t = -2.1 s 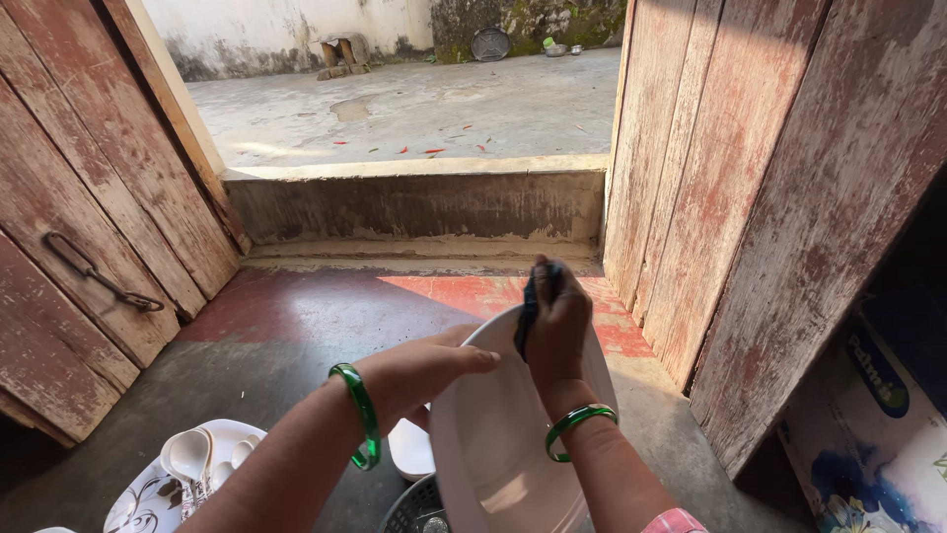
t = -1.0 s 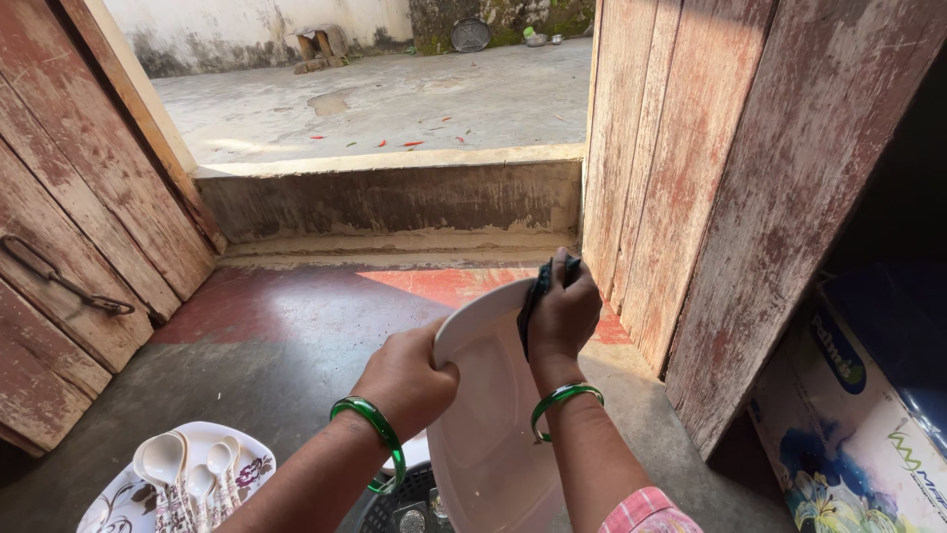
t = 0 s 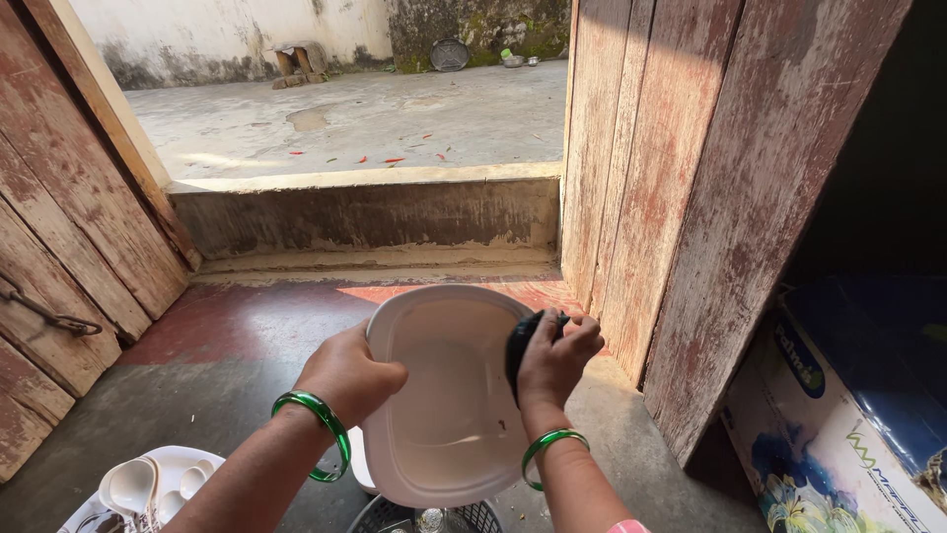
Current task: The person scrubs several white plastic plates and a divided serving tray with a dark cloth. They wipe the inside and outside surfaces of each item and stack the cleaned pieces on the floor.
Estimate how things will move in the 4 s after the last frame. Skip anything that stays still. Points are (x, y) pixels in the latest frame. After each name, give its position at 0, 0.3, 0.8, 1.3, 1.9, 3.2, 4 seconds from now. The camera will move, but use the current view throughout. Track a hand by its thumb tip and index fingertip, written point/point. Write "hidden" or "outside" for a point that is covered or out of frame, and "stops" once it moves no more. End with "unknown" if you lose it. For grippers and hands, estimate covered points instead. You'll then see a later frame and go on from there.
white plastic serving bowl: (451, 395) (455, 370) (452, 376) (443, 418) (403, 345) (419, 370) (382, 360)
dark wiping cloth: (524, 345) (483, 358) (392, 373) (430, 382) (386, 416) (508, 326) (314, 446)
left hand: (393, 375)/(401, 334) (387, 360)/(387, 330) (381, 321)/(379, 313) (383, 332)/(372, 329) (336, 300)/(335, 285) (390, 313)/(384, 318) (323, 332)/(313, 342)
right hand: (554, 308)/(572, 318) (466, 354)/(486, 345) (397, 384)/(381, 330) (431, 356)/(399, 358) (395, 391)/(404, 384) (514, 294)/(501, 294) (331, 454)/(320, 410)

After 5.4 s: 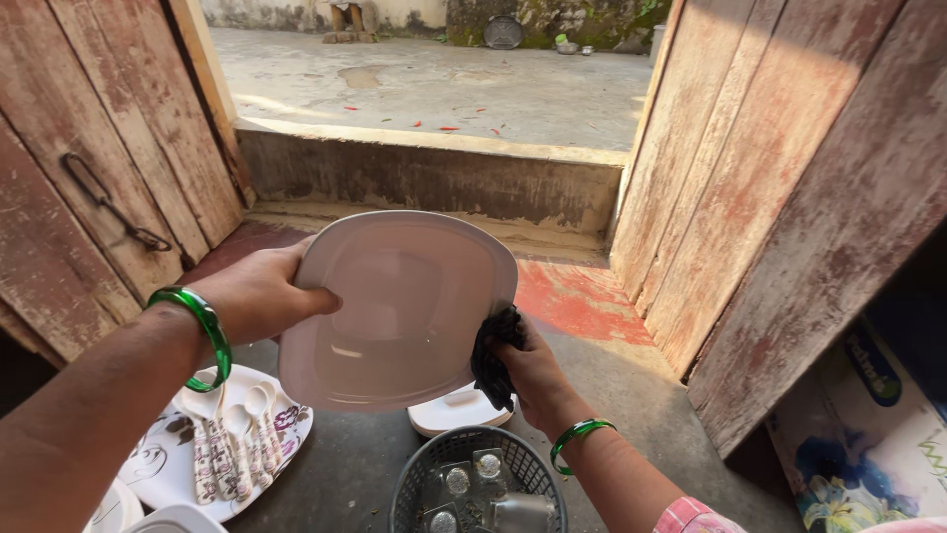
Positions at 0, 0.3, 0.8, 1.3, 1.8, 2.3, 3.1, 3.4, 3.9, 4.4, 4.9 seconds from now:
white plastic serving bowl: (397, 308) (281, 366) (80, 519) outside outside outside outside outside hidden hidden hidden
dark wiping cloth: (496, 352) (415, 373) (254, 442) (193, 530) outside outside (219, 487) (357, 381) (500, 338) (501, 355) (511, 370)
white lid with purple floral print: (460, 406) (460, 406) (460, 406) (460, 406) (460, 406) (460, 406) (460, 406) (460, 406) (460, 406) (463, 378) (461, 387)
left hand: (344, 302)/(348, 256) (214, 366)/(205, 352) outside outside outside outside (123, 524)/(121, 504) (292, 402)/(302, 396) (414, 327)/(416, 358) (453, 338)/(446, 350) (429, 375)/(399, 369)
right hand: (488, 336)/(484, 317) (405, 360)/(398, 343) (245, 429)/(232, 420) (170, 522)/(180, 500) outside (213, 523)/(203, 512) (205, 470)/(199, 472) (350, 368)/(343, 370) (498, 324)/(493, 323) (504, 351)/(508, 341) (502, 359)/(504, 361)

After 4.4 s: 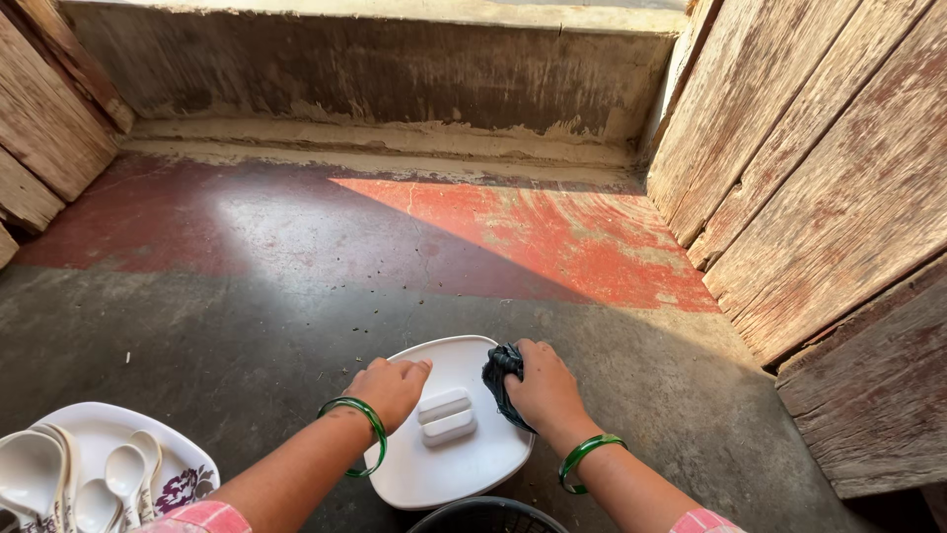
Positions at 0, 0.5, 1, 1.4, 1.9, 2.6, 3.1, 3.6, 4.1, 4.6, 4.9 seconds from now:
dark wiping cloth: (505, 382) (521, 402) (545, 387) (655, 407) (711, 467) (708, 471) (731, 462) (808, 382) hidden hidden outside
white lid with purple floral print: (447, 417) (446, 417) (472, 391) (584, 421) (641, 480) (643, 493) (657, 485) (649, 461) outside outside hidden
stack of white square lids: hidden hidden hidden (587, 431) (649, 496) hidden hidden outside stops
left hand: (427, 365)/(417, 374) (394, 409)/(351, 394) (406, 390)/(385, 371) (539, 423)/(491, 405) (601, 480)/(539, 440) (594, 479)/(550, 460) (598, 471)/(564, 448) (508, 340)/(487, 337) unknown
right hand: (510, 377)/(515, 357) (507, 388)/(510, 383) (535, 368)/(533, 365) (642, 385)/(633, 384) (701, 448)/(694, 436) (711, 469)/(724, 441) (743, 447)/(747, 419) (823, 365)/(807, 299) unknown

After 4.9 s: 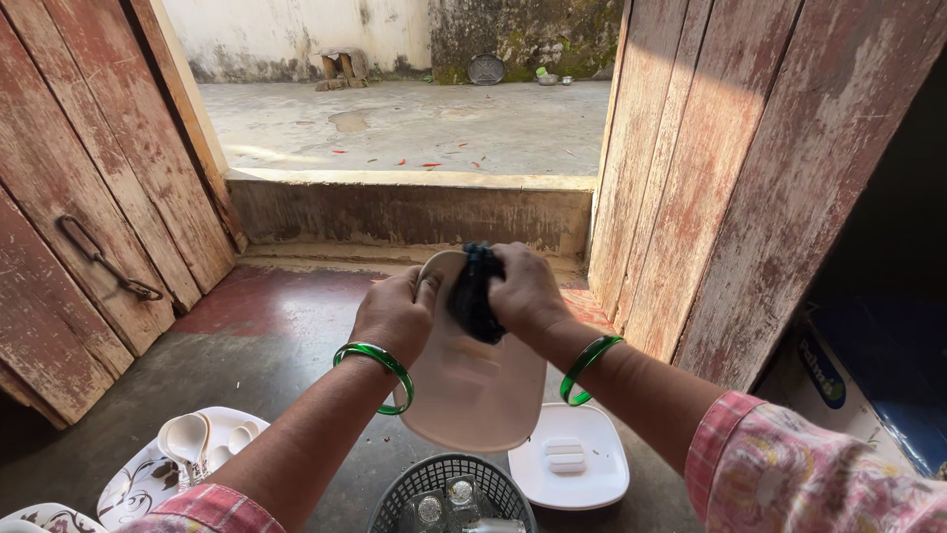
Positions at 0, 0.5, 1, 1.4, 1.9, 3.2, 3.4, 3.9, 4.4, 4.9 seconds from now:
dark wiping cloth: (475, 292) (468, 299) (473, 303) (509, 262) (518, 255) (525, 252) (531, 281) (478, 310) (495, 286) (495, 239)
white lid with purple floral print: (472, 360) (467, 365) (471, 362) (488, 326) (504, 320) (498, 316) (492, 305) (431, 264) (437, 255) (442, 264)
left hand: (436, 274)/(437, 281) (447, 279)/(446, 281) (457, 291)/(460, 292) (461, 276)/(454, 284) (471, 268)/(470, 263) (466, 282)/(468, 284) (456, 274)/(459, 287) (377, 228)/(386, 252) (376, 223)/(389, 239) (380, 223)/(393, 236)
right hand: (494, 274)/(488, 263) (477, 274)/(462, 256) (481, 274)/(462, 270) (520, 233)/(504, 229) (530, 221)/(511, 208) (537, 233)/(521, 231) (557, 268)/(554, 258) (497, 324)/(484, 277) (496, 318)/(478, 276) (499, 272)/(474, 227)

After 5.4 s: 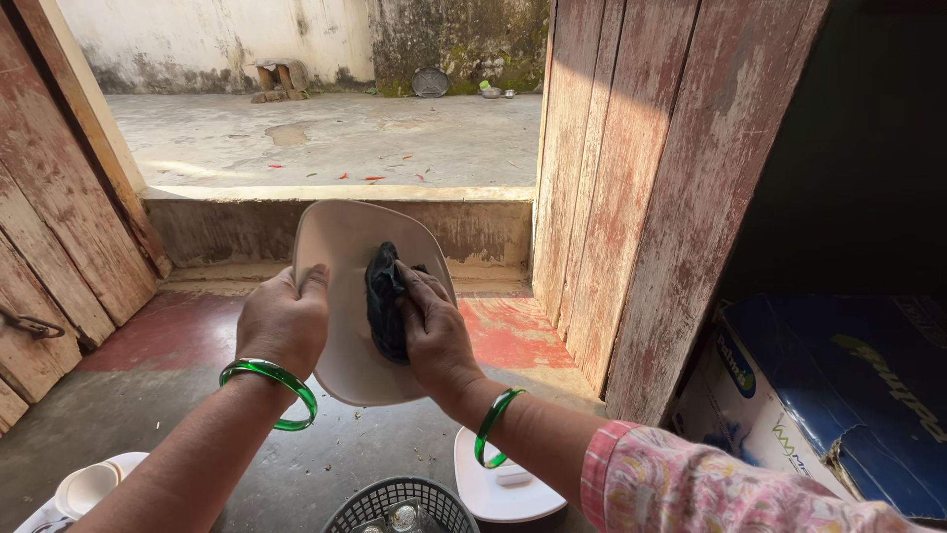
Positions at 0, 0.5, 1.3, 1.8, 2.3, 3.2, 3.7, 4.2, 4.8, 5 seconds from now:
dark wiping cloth: (386, 301) (389, 293) (394, 300) (355, 331) (314, 341) (399, 303) (392, 292) (380, 287) (376, 313) (402, 289)
white lid with purple floral print: (371, 302) (376, 309) (361, 297) (385, 285) (341, 289) (349, 314) (341, 299) (374, 350) (388, 363) (368, 324)
left hand: (321, 268)/(327, 288) (317, 270)/(325, 297) (303, 264)/(308, 286) (311, 251)/(328, 286) (262, 246)/(280, 292) (285, 250)/(291, 276) (260, 244)/(280, 271) (323, 274)/(334, 305) (343, 274)/(346, 295) (301, 253)/(318, 286)
right hand: (404, 296)/(398, 259) (395, 322)/(392, 281) (416, 343)/(384, 309) (376, 370)/(340, 308) (323, 390)/(304, 328) (426, 324)/(402, 312) (399, 320)/(388, 283) (409, 310)/(373, 291) (405, 325)/(383, 317) (426, 313)/(403, 275)

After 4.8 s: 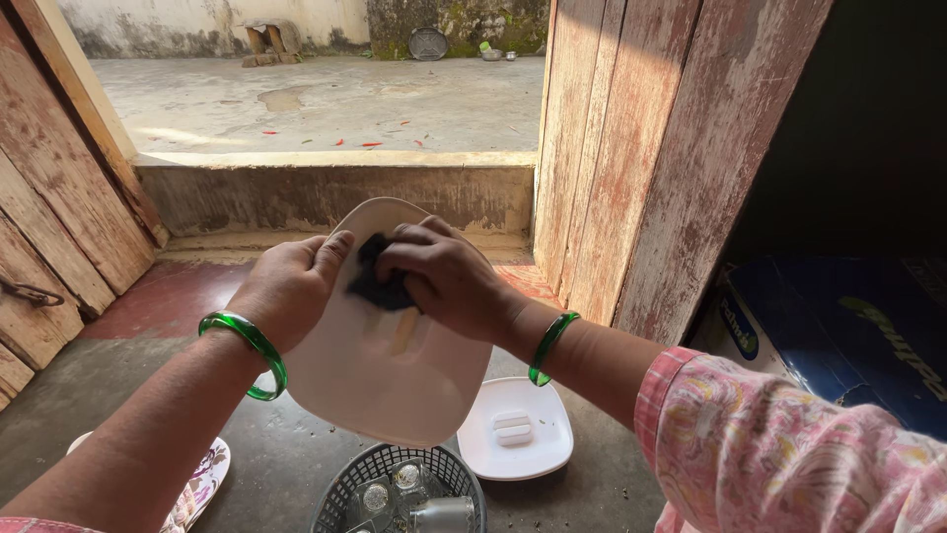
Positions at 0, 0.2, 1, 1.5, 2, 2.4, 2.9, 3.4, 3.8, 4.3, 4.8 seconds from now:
dark wiping cloth: (379, 274) (405, 249) (399, 299) (444, 220) (445, 277) (467, 239) (443, 234) (323, 218) (337, 207) (382, 203) (446, 187)
white lid with purple floral print: (392, 326) (371, 286) (366, 292) (377, 281) (342, 240) (353, 236) (332, 281) (372, 300) (382, 302) (401, 337) (403, 315)
left hand: (344, 233)/(347, 257) (299, 212)/(318, 248) (293, 230)/(302, 269) (295, 213)/(306, 241) (220, 194)/(266, 241) (255, 233)/(309, 262) (288, 253)/(293, 252) (356, 255)/(366, 253) (369, 262)/(377, 244) (382, 278)/(390, 267) (383, 270)/(389, 261)
right hand: (409, 286)/(385, 277) (430, 273)/(405, 235) (420, 378)/(384, 341) (461, 246)/(455, 205) (437, 285)/(431, 259) (442, 232)/(452, 219) (445, 246)/(439, 228) (359, 253)/(348, 196) (386, 237)/(372, 178) (393, 212)/(388, 220) (452, 174)/(440, 191)

